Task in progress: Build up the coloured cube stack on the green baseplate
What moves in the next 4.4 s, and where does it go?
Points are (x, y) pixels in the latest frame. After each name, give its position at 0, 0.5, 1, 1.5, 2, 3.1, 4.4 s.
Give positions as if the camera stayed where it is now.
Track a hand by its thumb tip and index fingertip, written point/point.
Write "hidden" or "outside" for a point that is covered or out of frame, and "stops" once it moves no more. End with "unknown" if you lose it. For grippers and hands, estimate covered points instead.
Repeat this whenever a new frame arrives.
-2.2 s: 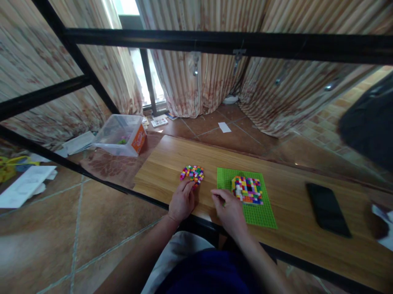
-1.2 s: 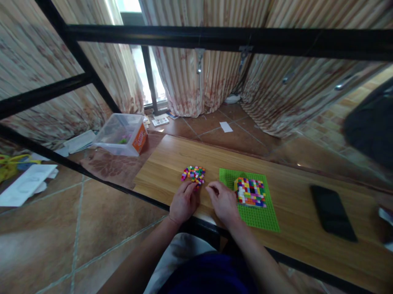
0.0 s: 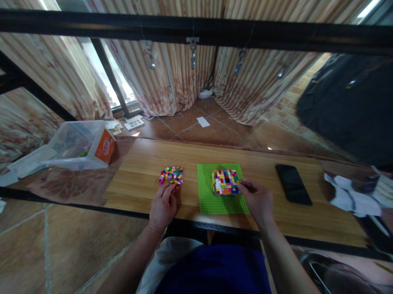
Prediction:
small pink cube: hidden hidden hidden hidden hidden (198, 195) (241, 185)
right hand: (238, 183)/(238, 181) (243, 182)/(240, 181) (239, 182)/(238, 180) (239, 182)/(238, 181) (219, 187)/(215, 185) (199, 197)/(195, 198) (243, 185)/(241, 184)

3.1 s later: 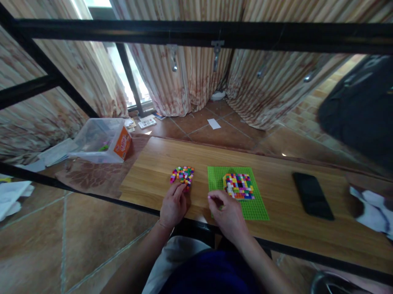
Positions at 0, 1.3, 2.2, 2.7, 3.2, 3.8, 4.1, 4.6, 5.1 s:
small pink cube: (209, 197) (255, 191) (252, 189) hidden hidden hidden hidden hidden hidden
right hand: (210, 199)/(206, 199) (257, 191)/(254, 190) (260, 187)/(256, 189) (206, 187)/(200, 182) (194, 180)/(192, 183) (195, 183)/(192, 185) stops

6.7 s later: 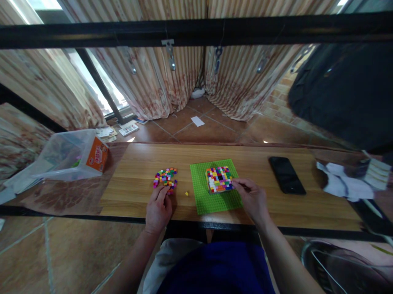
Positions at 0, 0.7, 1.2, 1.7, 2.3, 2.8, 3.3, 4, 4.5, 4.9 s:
small yellow cube: (187, 194) (187, 194) (187, 194) (195, 189) (209, 182) (209, 181) (211, 178) (213, 173) hidden hidden
left hand: (167, 195)/(170, 187) (167, 195)/(170, 187) (171, 198)/(174, 189) (189, 195)/(193, 196) (208, 184)/(211, 184) (209, 183)/(208, 180) (212, 180)/(209, 177) (216, 173)/(209, 166) (216, 172)/(210, 166) (173, 178)/(175, 176)
right hand: (233, 182)/(231, 182) (230, 181)/(232, 180) (244, 187)/(242, 187) (250, 184)/(247, 183) stops

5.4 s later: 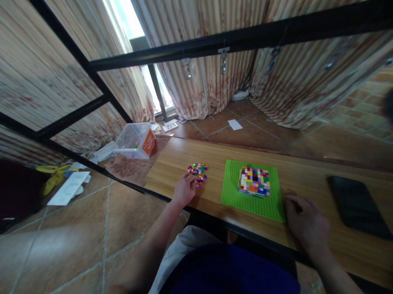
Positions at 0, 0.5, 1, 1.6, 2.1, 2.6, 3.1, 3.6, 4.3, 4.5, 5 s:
small orange cube: hidden hidden hidden hidden (193, 177) (200, 175) (241, 179) (242, 176) (243, 175) (243, 176) hidden
left hand: (194, 183)/(200, 181) (199, 181)/(204, 178) (197, 174)/(198, 176) (191, 170)/(190, 176) (195, 179)/(197, 179) (200, 177)/(203, 177) (240, 180)/(244, 179) (240, 179)/(243, 178) (243, 177)/(243, 174) (244, 177)/(244, 174) (218, 175)/(220, 173)

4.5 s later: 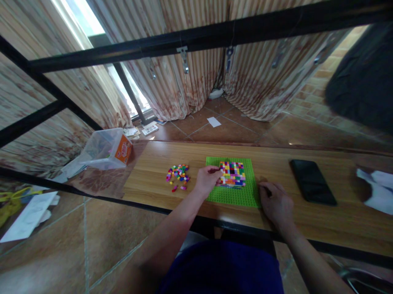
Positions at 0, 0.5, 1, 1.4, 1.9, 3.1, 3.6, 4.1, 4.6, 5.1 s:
small pink cube: (183, 188) hidden hidden hidden (180, 179) (223, 173) (225, 173) (223, 171) (223, 170) hidden
left hand: (222, 173)/(222, 170) (197, 175)/(199, 173) (183, 190)/(188, 189) (183, 186)/(186, 187) (179, 182)/(181, 183) (221, 177)/(225, 179) (224, 177)/(227, 175) (222, 172)/(219, 168) (223, 172)/(223, 169) (210, 181)/(212, 176)

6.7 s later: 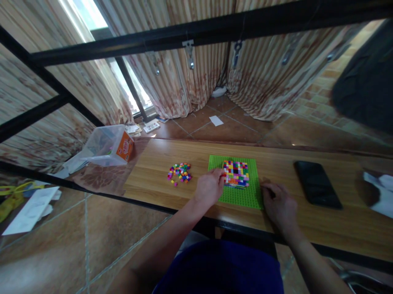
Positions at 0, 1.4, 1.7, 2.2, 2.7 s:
left hand: (222, 178)/(225, 176) (225, 173)/(226, 172) (222, 171)/(224, 171) (196, 192)/(197, 186) (167, 181)/(170, 168)
right hand: (264, 188)/(261, 187) (264, 188)/(261, 187) (265, 187)/(262, 187) (231, 178)/(241, 167) (192, 185)/(188, 182)

